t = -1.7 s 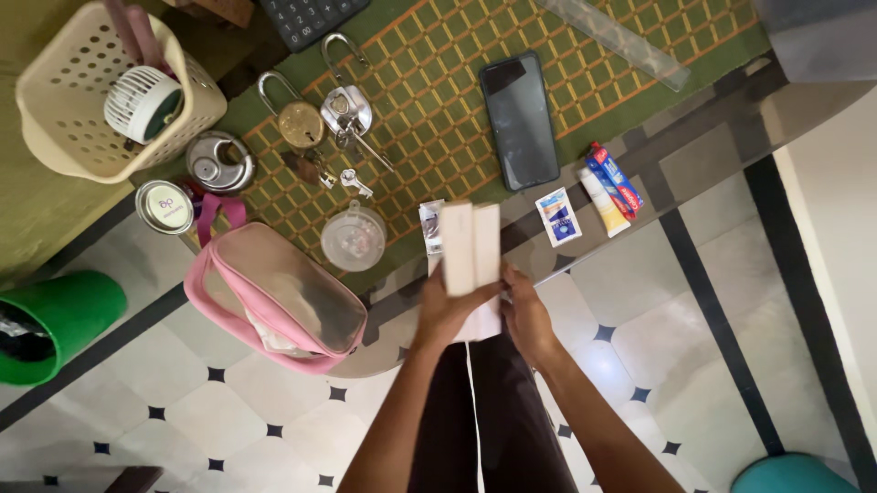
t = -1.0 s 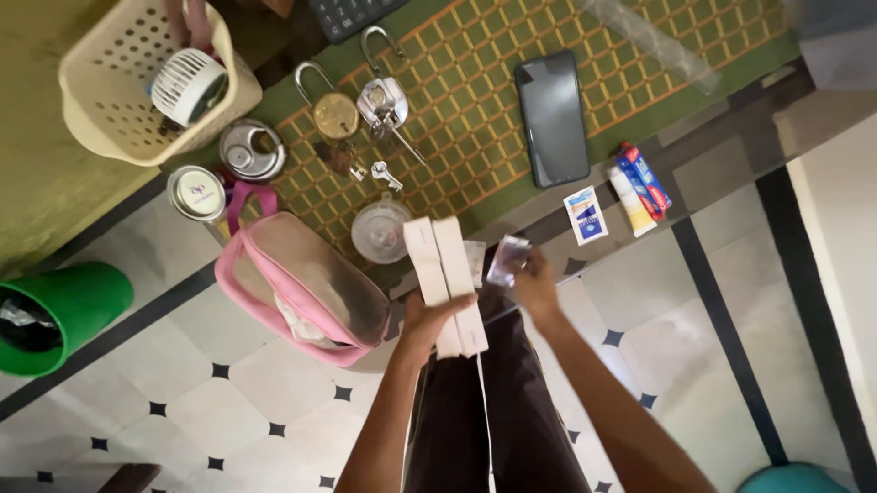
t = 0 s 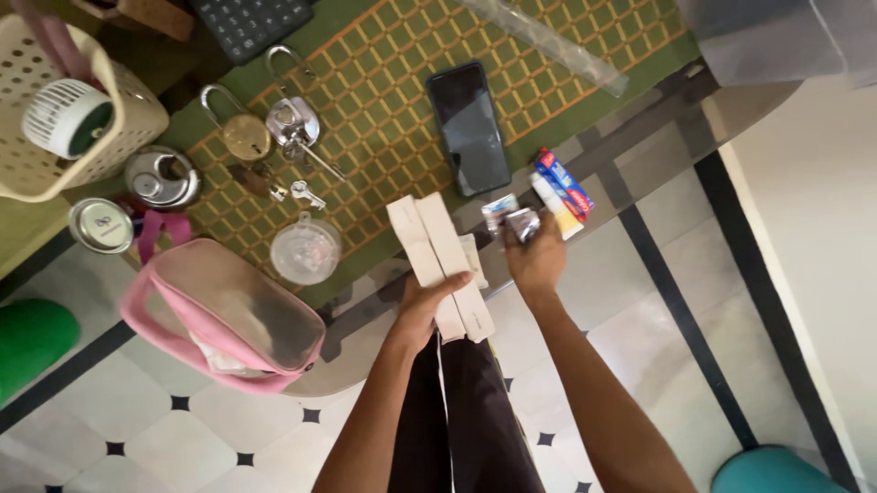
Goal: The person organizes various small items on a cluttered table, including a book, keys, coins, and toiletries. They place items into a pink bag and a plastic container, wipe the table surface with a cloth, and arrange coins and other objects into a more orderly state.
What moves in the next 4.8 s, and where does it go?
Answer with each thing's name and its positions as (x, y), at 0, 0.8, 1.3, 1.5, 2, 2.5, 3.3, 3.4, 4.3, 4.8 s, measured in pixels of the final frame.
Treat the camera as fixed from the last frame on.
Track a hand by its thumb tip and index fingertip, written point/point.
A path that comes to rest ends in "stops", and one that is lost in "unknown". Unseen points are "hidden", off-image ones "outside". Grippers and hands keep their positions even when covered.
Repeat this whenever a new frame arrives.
pair of long white boxes: (438, 264) (462, 268) (341, 320) (242, 356) (233, 336) (213, 317) (209, 360) (209, 360) (252, 336) (258, 342)
white-yellow tube and red-blue ointment packs: (562, 193) (545, 177) (397, 329) (282, 367) (213, 320) (186, 305) (182, 362) (182, 362) (151, 308) (135, 321)
pink zip pouch: (226, 316) (226, 316) (226, 316) (226, 316) (226, 316) (226, 316) (197, 333) (238, 308) stops
left hand: (466, 277)/(462, 262) (493, 284)/(482, 265) (330, 341)/(334, 308) (188, 387)/(204, 339) (191, 346)/(140, 317) (196, 350)/(160, 325) (181, 297)/(152, 253) (194, 292)/(187, 257) (269, 370)/(214, 293) (263, 388)/(219, 298)
right hand: (502, 231)/(530, 218) (530, 205)/(558, 169) (360, 359)/(366, 316) (235, 406)/(248, 349) (219, 360)/(202, 281) (215, 338)/(191, 280) (203, 379)/(177, 360) (247, 382)/(241, 352) (314, 359)/(331, 353) (318, 359)/(326, 371)

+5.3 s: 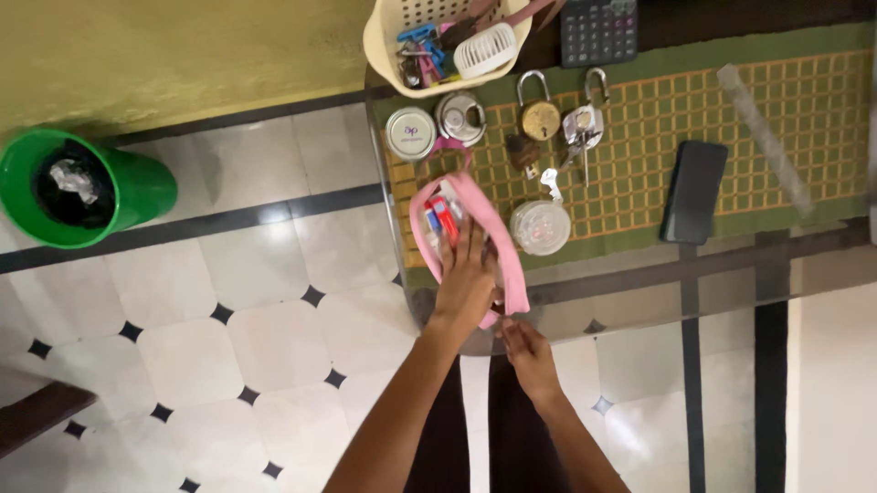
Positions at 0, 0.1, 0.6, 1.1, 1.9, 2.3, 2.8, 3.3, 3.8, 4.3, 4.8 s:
white-yellow tube and red-blue ointment packs: (441, 222) (443, 233) (476, 213) stops
pink zip pouch: (469, 249) (465, 250) (453, 261) (467, 248) (466, 262) (476, 266) (502, 190) stops
wooden organizer with batteries: hidden hidden hidden hidden outside outside outside outside (705, 96) (661, 103) (643, 120)
black calculator: (599, 29) (599, 29) (599, 29) (599, 29) (599, 29) (599, 29) (599, 29) (599, 29) (599, 29) (599, 29) outside
left hand: (494, 287)/(490, 239) (488, 312)/(488, 272) (493, 342)/(483, 354) (467, 342)/(450, 336) (460, 287)/(435, 253) (455, 268)/(427, 228) outside outside (637, 97)/(636, 54) (648, 129)/(638, 105) (550, 61)/(528, 49)
right hand: (508, 326)/(500, 337) (510, 326)/(504, 340) (488, 352)/(485, 366) (495, 328)/(495, 325) (491, 290)/(504, 252) (493, 282)/(510, 241) outside unknown

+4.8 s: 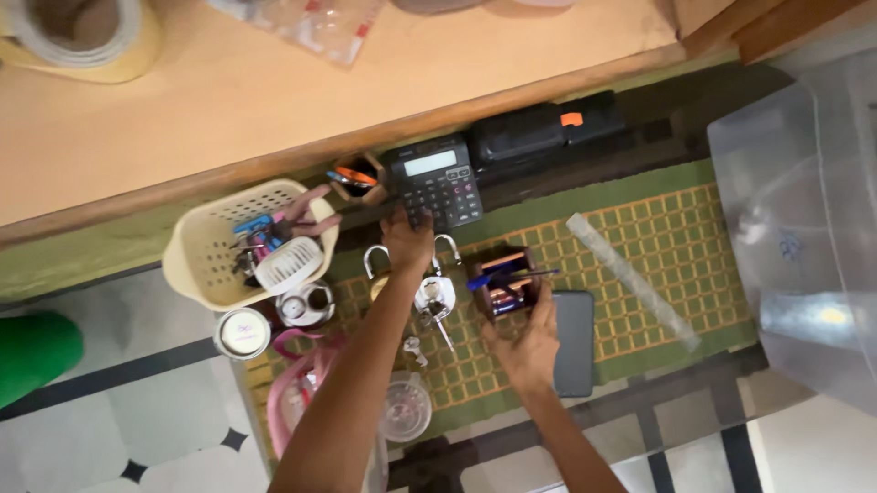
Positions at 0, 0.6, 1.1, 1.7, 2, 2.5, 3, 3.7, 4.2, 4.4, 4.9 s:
wooden organizer with batteries: (507, 283) (510, 253) (426, 195) (408, 195) stops
black calculator: (438, 183) (458, 178) stops
left hand: (427, 212)/(406, 199) (452, 215)/(453, 192) (407, 260)/(408, 236) (410, 252)/(414, 235) (339, 178)/(327, 176) (349, 189)/(336, 172) (403, 144)/(391, 125) (409, 170)/(406, 163) (366, 284)/(372, 258) (307, 352)/(309, 318) outside
right hand: (481, 318)/(548, 278) (483, 292)/(542, 246) (407, 208)/(464, 169) (452, 173)/(463, 153) (453, 158)/(458, 145) (494, 175)/(495, 164) (503, 193)/(508, 180) (448, 156)/(460, 137) (491, 235)/(491, 222) (453, 288)/(455, 269) (23, 247)/(27, 207)

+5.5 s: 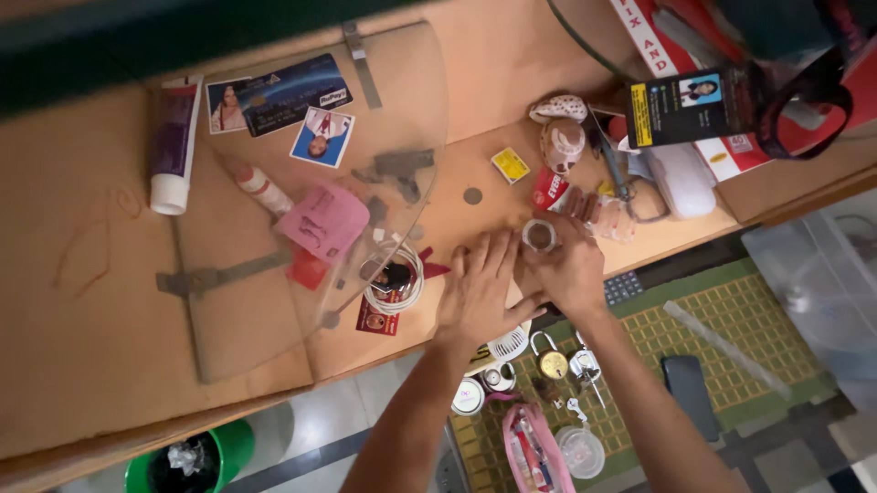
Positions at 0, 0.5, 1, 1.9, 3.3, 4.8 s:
roll of tape with yellow backing: (540, 237) (548, 229) (510, 162) (447, 178) outside (564, 278)
black clip-like gadget: (403, 170) (403, 170) (403, 170) (427, 167) outside outside
left hand: (544, 298)/(512, 230) (548, 293)/(521, 230) (544, 288)/(516, 225) (552, 310)/(532, 259) unknown
right hand: (528, 245)/(542, 210) (567, 209)/(543, 206) (504, 167)/(514, 147) (446, 183)/(449, 155) outside (541, 286)/(558, 241)

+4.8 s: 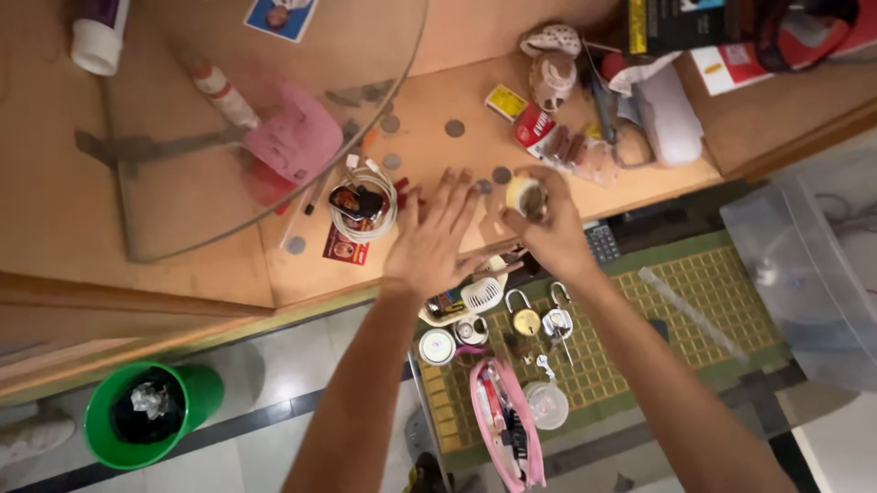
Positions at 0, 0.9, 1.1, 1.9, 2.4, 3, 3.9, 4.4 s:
roll of tape with yellow backing: (528, 199) (463, 94) stops
pinkish conch shell: (552, 79) (561, 82) (554, 88) (535, 56) (509, 49) stops
spotted cowrie shell: (550, 40) (550, 40) (551, 59) (510, 88) stops
white glasses case: (667, 116) (667, 116) (667, 116) (667, 116) (667, 116) (730, 116) (736, 242) (745, 279)
crumpled white paper slips: (639, 74) (639, 74) (639, 74) (639, 74) (639, 74) (639, 74) (639, 74) (647, 126)
left hand: (485, 256)/(472, 188) (482, 261)/(483, 186) (484, 263)/(484, 188) (495, 265)/(491, 189) (484, 254)/(477, 182) (483, 255)/(472, 179) (645, 83)/(610, 75) (644, 109)/(612, 105)
right hand: (507, 212)/(522, 164) (542, 84)/(581, 65) (532, 95)/(561, 61) (569, 75)/(517, 55) (551, 93)/(560, 62) (731, 142)/(738, 136) (693, 277)/(709, 244) (703, 310)/(713, 281)

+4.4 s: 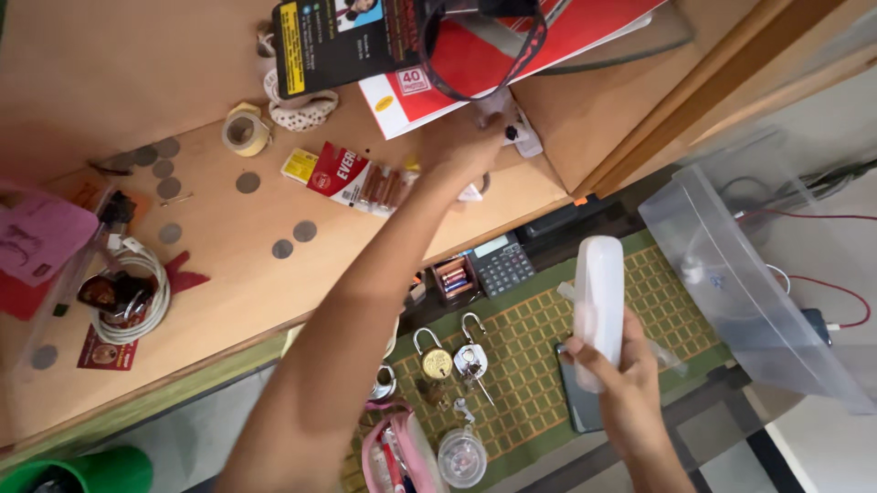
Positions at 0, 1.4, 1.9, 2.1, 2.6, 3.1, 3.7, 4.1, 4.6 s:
pink zip pouch: (399, 455) (399, 455) (399, 455) (399, 455) (399, 455) (399, 455) (399, 455) (399, 455) (425, 484)
white glasses case: (598, 310) (600, 304) (625, 295) (654, 311) (584, 205) (513, 162) stops
crumpled white paper slips: (504, 126) (546, 186) (540, 215) (577, 213) (475, 245) (361, 250) (384, 318) (349, 349) (371, 366)
small red round object: hidden hidden hidden hidden hidden (441, 129) (454, 279) (391, 472) hidden
left hand: (491, 107)/(465, 106) (535, 124)/(524, 140) (552, 157)/(523, 141) (583, 146)/(557, 100) (488, 225)/(484, 174) (361, 223)/(377, 209) (440, 386)/(412, 348) (379, 364)/(346, 396) (396, 396)/(361, 389)
right hand: (575, 343)/(597, 300) (577, 335)/(605, 294) (594, 323)/(620, 284) (618, 329)/(639, 296) (563, 244)/(609, 194) (443, 135)/(453, 113) (449, 305)/(421, 286) (401, 481)/(407, 453) (432, 479)/(427, 454)

